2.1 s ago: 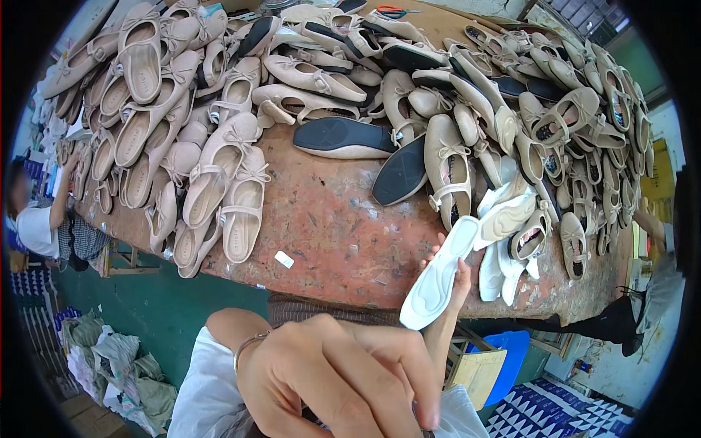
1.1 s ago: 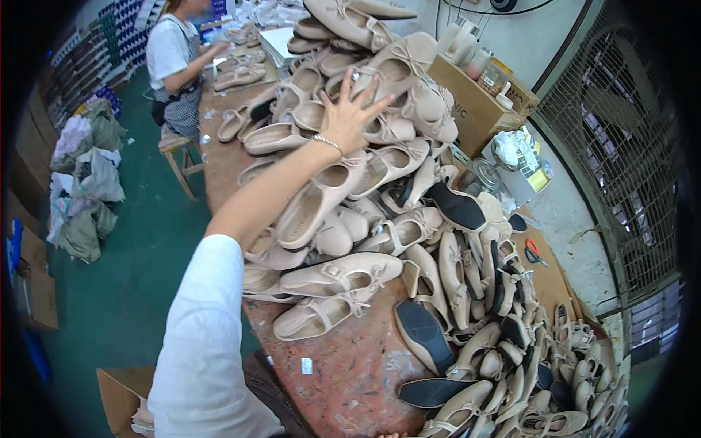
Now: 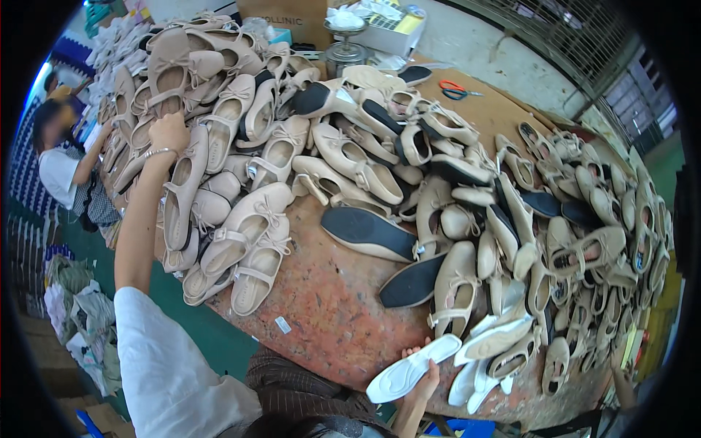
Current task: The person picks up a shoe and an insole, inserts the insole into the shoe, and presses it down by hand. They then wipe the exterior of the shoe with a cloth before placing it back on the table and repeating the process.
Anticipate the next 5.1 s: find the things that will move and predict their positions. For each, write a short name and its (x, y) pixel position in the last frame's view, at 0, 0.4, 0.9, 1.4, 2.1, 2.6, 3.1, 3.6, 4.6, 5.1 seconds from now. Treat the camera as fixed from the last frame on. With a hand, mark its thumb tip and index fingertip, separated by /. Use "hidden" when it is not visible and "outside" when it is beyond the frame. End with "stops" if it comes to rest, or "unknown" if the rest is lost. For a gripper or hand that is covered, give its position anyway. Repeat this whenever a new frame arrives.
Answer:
beige strap shoe with bow: (356, 162) (352, 157) (357, 346) (343, 337) (339, 333) (341, 334) (347, 339) (360, 339) (361, 332) (356, 319)
beige and white insole: (413, 369) (411, 380) (425, 388) (372, 358) (349, 339) (355, 341) (351, 337) (348, 360) hidden hidden
left hand: (182, 129)/(179, 121) (389, 171)/(370, 163) (335, 334)/(351, 333) (306, 330)/(295, 303) (314, 323)/(305, 304) (305, 306)/(302, 306) (301, 343)/(294, 344) (322, 382)/(334, 364) (332, 387)/(340, 369) (324, 381)/(336, 367)
right hand: (432, 361)/(429, 339) (446, 375)/(431, 352) (449, 382)/(438, 361) (356, 357)/(354, 348) (328, 332)/(326, 328) (326, 343)/(312, 326) (370, 338)/(374, 321) (336, 372)/(347, 352) (352, 345)/(362, 328) (355, 325)/(356, 328)

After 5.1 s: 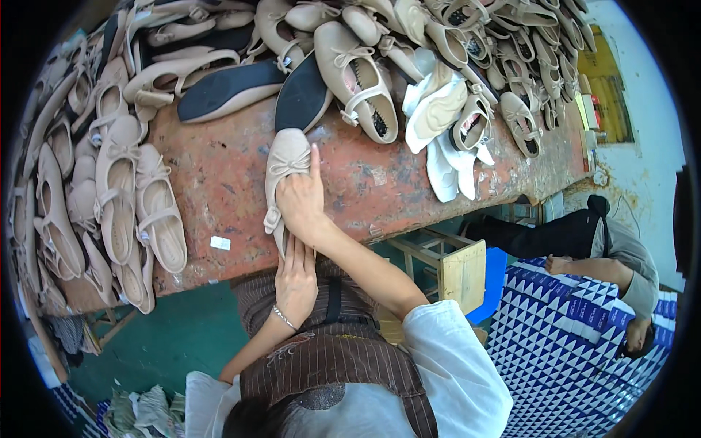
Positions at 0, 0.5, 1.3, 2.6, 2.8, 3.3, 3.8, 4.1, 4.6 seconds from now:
beige strap shoe with bow: (285, 184) (116, 172) hidden hidden hidden hidden hidden hidden hidden
beige strap shoe with bow: (181, 77) (181, 77) (181, 77) (178, 58) (168, 41) (275, 247) stops
beige and white insole: hidden (426, 112) (347, 195) (356, 263) (385, 236) (357, 240) (295, 246) (287, 244) (295, 244)
beige and white insole: hidden hidden (337, 197) (271, 159) stops
left hand: (308, 269)/(305, 245) (141, 257)/(128, 231) (345, 195)/(331, 196) (186, 38)/(178, 56) (172, 35)/(160, 57) (275, 278)/(274, 259) (249, 254)/(228, 236) (250, 251)/(230, 237) (243, 242)/(237, 239)
right hand: (289, 190)/(293, 193) (433, 96)/(449, 100) (344, 211)/(344, 147) (353, 272)/(334, 238) (408, 218)/(366, 206) (357, 248)/(346, 228) (295, 254)/(287, 249) (282, 249)/(274, 246) (281, 256)/(264, 247)

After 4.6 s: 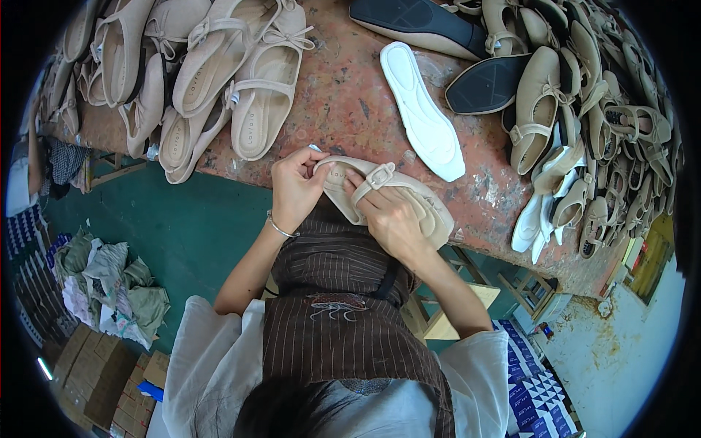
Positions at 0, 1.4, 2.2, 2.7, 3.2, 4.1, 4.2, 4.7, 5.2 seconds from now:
beige strap shoe with bow: (378, 197) (443, 182) (444, 183) (453, 189) hidden hidden hidden hidden hidden
beige and white insole: (389, 203) hidden hidden (449, 182) hidden hidden hidden hidden hidden
beige strap shoe with bow: (418, 24) (418, 24) (418, 24) (418, 24) (418, 24) (418, 24) (418, 24) (372, 174) (373, 178)
beige and white insole: (423, 112) (423, 112) (423, 112) (423, 112) (392, 101) (469, 228) (461, 228) (426, 215) (387, 188)
left hand: (333, 167)/(327, 159) (397, 249)/(409, 222) (402, 251)/(413, 227) (424, 227)/(432, 212) unknown
right hand: (367, 206)/(356, 187) (428, 194)/(440, 173) (430, 196)/(452, 163) (485, 155)/(482, 143) (385, 124)/(404, 89) (462, 234)/(478, 203) (448, 234)/(463, 204) (402, 216)/(401, 202) (373, 187)/(371, 180)

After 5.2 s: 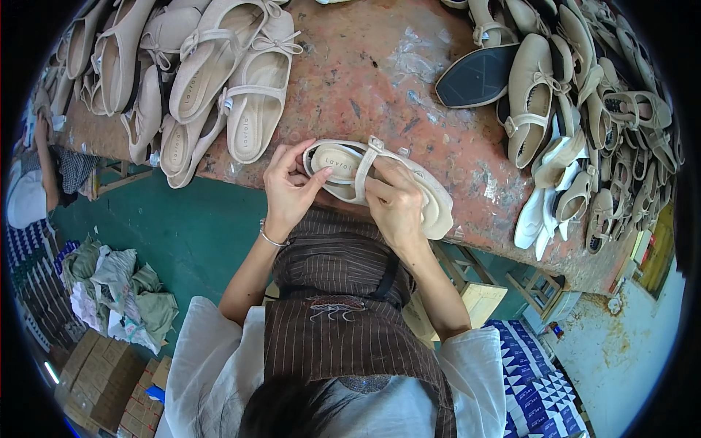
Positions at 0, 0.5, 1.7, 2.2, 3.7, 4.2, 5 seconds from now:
beige strap shoe with bow: (370, 178) (373, 178) (412, 155) (415, 153) hidden hidden hidden
beige and white insole: (381, 186) (381, 184) (410, 193) (419, 154) hidden hidden hidden
beige strap shoe with bow: (530, 101) (530, 101) (530, 101) (530, 101) (530, 101) (530, 101) (388, 167)
beige and white insole: outside outside outside outside (335, 11) (532, 238) (474, 204)
left hand: (330, 168)/(315, 139) (329, 158)/(318, 141) (387, 244)/(397, 212) (386, 238)/(392, 212) (272, 18)/outside (436, 156)/(436, 139) (315, 139)/(312, 119)
right hand: (368, 186)/(365, 179) (360, 184)/(357, 177) (392, 216)/(399, 197) (410, 173)/(429, 148) (337, 15)/(342, 18) (570, 236)/(569, 221) (467, 220)/(483, 188)

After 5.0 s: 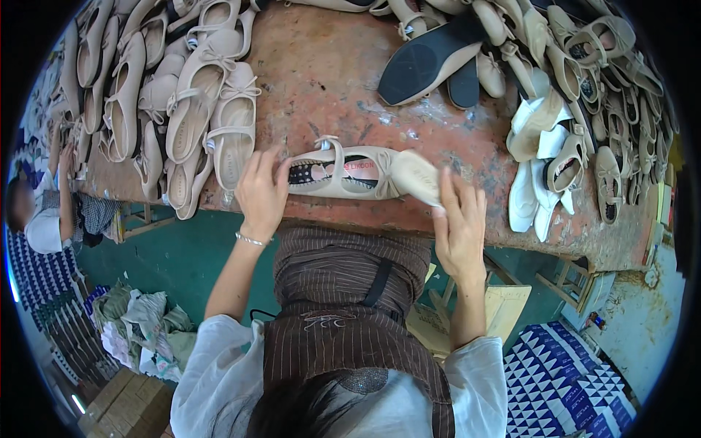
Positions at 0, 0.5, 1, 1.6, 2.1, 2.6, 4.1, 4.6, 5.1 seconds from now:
beige strap shoe with bow: (345, 173) (340, 173) (339, 175) (342, 175) (349, 177) (380, 173) (389, 159) (232, 82) (107, 41)
beige and white insole: (433, 188) (347, 177) (334, 173) (333, 173) (344, 169) (373, 165) hidden hidden hidden
left hand: (285, 163)/(280, 146) (307, 182)/(289, 160) (308, 177)/(293, 161) (311, 172)/(296, 161) (298, 168)/(295, 164) (338, 212)/(330, 215) (374, 231)/(379, 207) (204, 169)/(183, 145) (407, 78)/(414, 29)
right hand: (437, 208)/(444, 172) (350, 189)/(344, 178) (343, 180)/(330, 173) (351, 183)/(337, 174) (343, 190)/(308, 181) (421, 142)/(442, 114) (382, 163)/(388, 156) (538, 175)/(552, 154) (544, 158)/(548, 143)

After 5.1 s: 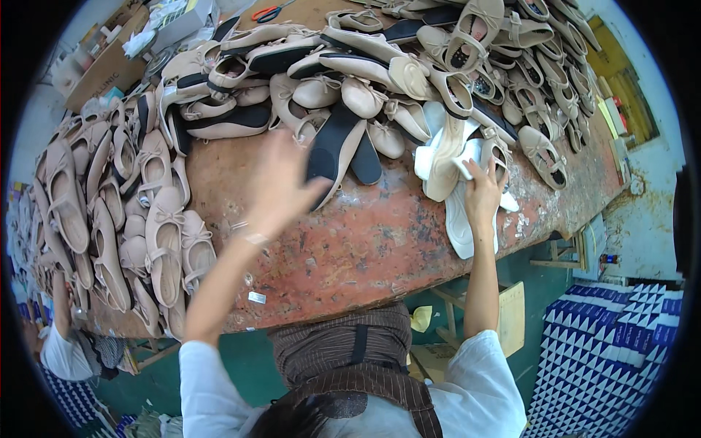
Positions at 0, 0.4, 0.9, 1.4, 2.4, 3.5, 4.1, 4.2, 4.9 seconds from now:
beige strap shoe with bow: (332, 153) (293, 200) (315, 282) (314, 282) (318, 278) (312, 261) (310, 263) (311, 263) (301, 259)
beige and white insole: (471, 159) (479, 202) (401, 262) (358, 282) (311, 285) (305, 256) (302, 262) (303, 260) (293, 257)
left hand: (316, 181)/(304, 138) (296, 232)/(269, 189) (266, 317)/(259, 310) (280, 294)/(257, 275) (283, 287)/(268, 275) (293, 284)/(286, 290) (297, 261)/(288, 244) (300, 262)/(289, 250) (286, 248)/(271, 250)
right hand: (468, 178)/(465, 163) (499, 161)/(474, 149) (390, 249)/(392, 227) (354, 288)/(340, 278) (297, 287)/(295, 284) (304, 239)/(333, 188) (307, 239)/(303, 230) (309, 237)/(306, 228) (309, 240)/(307, 237)

